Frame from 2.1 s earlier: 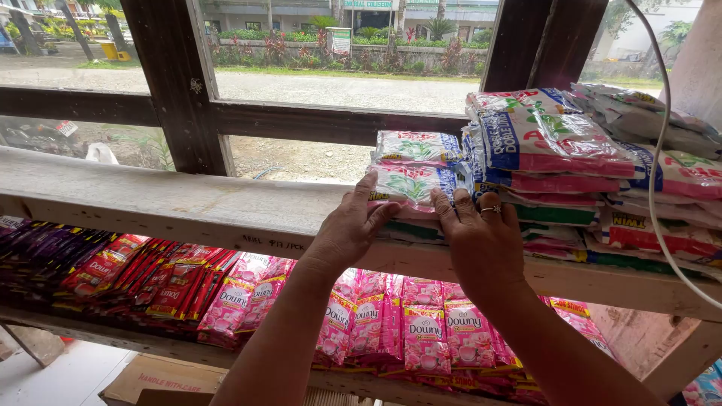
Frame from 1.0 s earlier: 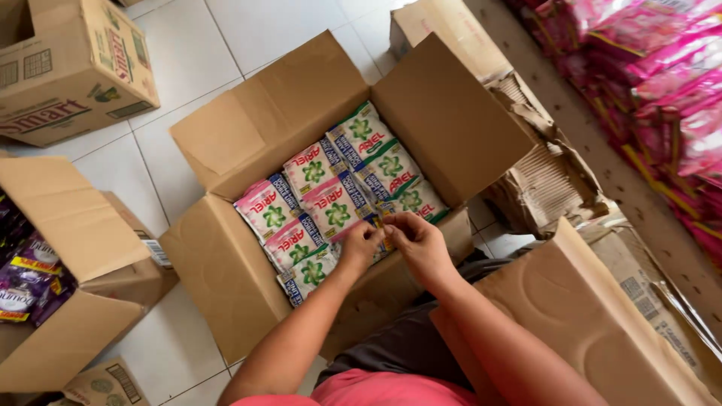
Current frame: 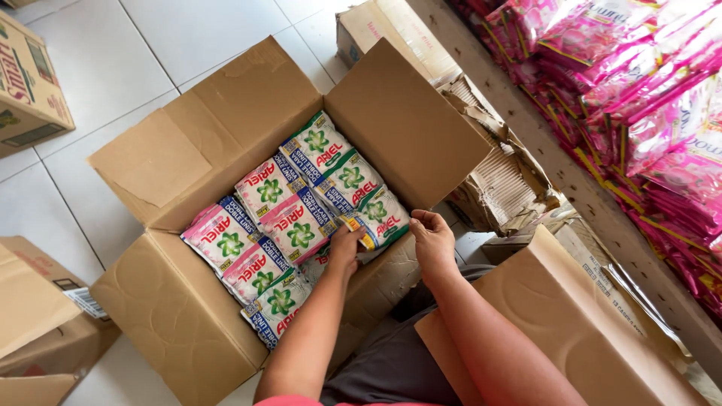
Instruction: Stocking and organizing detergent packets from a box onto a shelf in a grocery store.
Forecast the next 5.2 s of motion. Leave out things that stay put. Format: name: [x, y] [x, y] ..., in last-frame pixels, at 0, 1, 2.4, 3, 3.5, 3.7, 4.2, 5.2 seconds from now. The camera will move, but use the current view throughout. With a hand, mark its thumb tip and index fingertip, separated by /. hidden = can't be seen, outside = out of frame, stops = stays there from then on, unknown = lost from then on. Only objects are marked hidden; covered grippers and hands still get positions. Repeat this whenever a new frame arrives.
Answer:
green Ariel sachet bundle with yellow edge: [376, 219] [398, 215] outside hidden hidden hidden hidden hidden
left hand: [365, 229]/[365, 223] [361, 217]/[367, 200] unknown
right hand: [412, 217]/[414, 213] [424, 202]/[423, 197] outside unknown

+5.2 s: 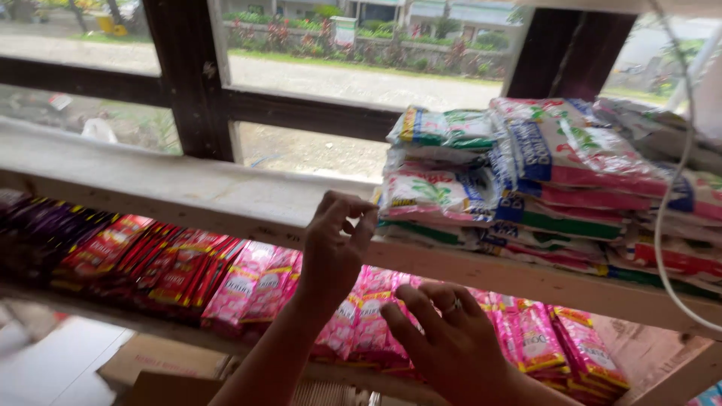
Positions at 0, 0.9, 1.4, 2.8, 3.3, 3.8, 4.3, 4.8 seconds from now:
left hand: [370, 214]/[370, 212] outside outside outside outside outside outside outside
right hand: [403, 319]/[396, 293] outside outside outside outside outside outside outside

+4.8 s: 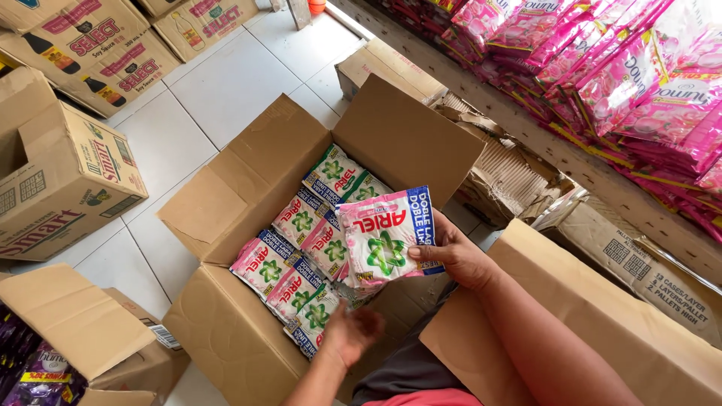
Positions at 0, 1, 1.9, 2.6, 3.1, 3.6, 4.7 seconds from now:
pink Ariel sachet bundle: [388, 239] [369, 272] [377, 255] [382, 241] [378, 257] [371, 263] [348, 267]
left hand: [340, 294]/[360, 302] [360, 277]/[362, 250] [359, 253]/[360, 235] [335, 238]/[363, 237] [353, 257]/[381, 247] [366, 258]/[368, 230] [314, 244]/[370, 248]
right hand: [410, 253]/[404, 215] [401, 273]/[395, 230] [409, 245]/[414, 217] [407, 251]/[414, 206] [407, 266]/[403, 211] [415, 269]/[419, 214] [414, 292]/[406, 229]

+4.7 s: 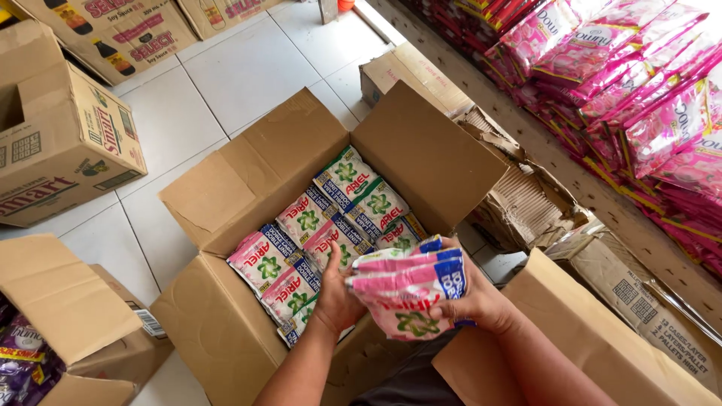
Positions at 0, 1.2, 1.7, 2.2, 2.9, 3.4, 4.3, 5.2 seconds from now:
pink Ariel sachet bundle: [410, 291] [434, 269] [510, 296] [544, 337] [647, 278] outside hidden hidden
left hand: [333, 244]/[388, 256] [412, 271]/[416, 242] [411, 240]/[462, 242] [575, 304]/[562, 248] [625, 262]/[579, 202] outside unknown
right hand: [435, 311]/[430, 243] [478, 266]/[488, 227] [585, 323]/[548, 257] [610, 336]/[597, 263] [628, 356]/[653, 296] outside unknown

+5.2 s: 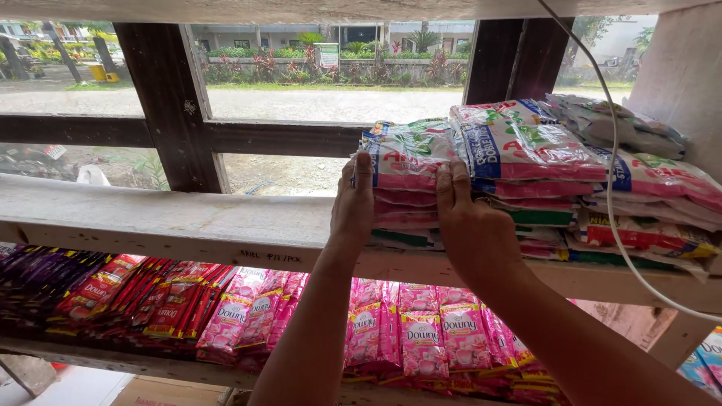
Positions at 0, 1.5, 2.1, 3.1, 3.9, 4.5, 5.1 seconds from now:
left hand: [359, 155]/[358, 155] outside outside outside outside outside outside
right hand: [461, 212]/[450, 168] outside outside outside outside outside outside

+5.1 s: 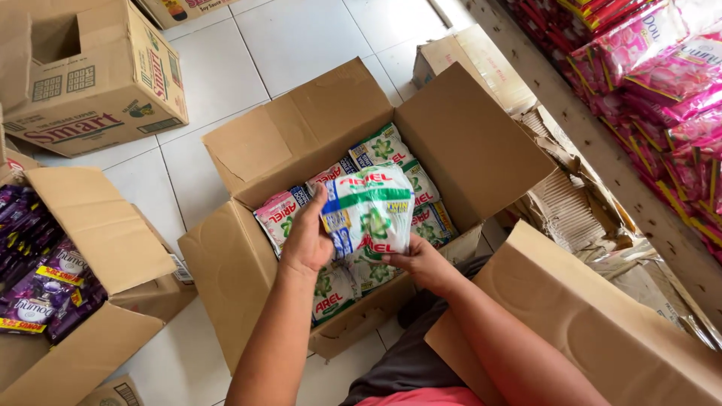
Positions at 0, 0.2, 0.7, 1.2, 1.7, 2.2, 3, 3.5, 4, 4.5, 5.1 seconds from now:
green Ariel sachet bundle: [368, 212] [371, 225] [365, 249] [380, 238] [382, 239] [392, 236] [376, 248] [379, 247] [380, 247] [393, 252] [387, 237]
left hand: [320, 186]/[343, 186] [315, 201]/[346, 205] [339, 207]/[355, 214] [353, 235]/[340, 216] [360, 236]/[360, 226] [331, 261]/[352, 281] [375, 274]/[378, 245] [373, 261]/[372, 248] [375, 260]/[369, 251] [380, 263]/[379, 244] [369, 227]/[377, 217]
right hand: [384, 260]/[376, 243] [390, 246]/[383, 231] [400, 241]/[389, 215] [407, 238]/[404, 223] [405, 238]/[412, 211] [412, 252]/[404, 218] [401, 250]/[405, 224] [406, 253]/[415, 226] [401, 259]/[402, 235] [411, 244]/[422, 224] [422, 240]/[408, 224]

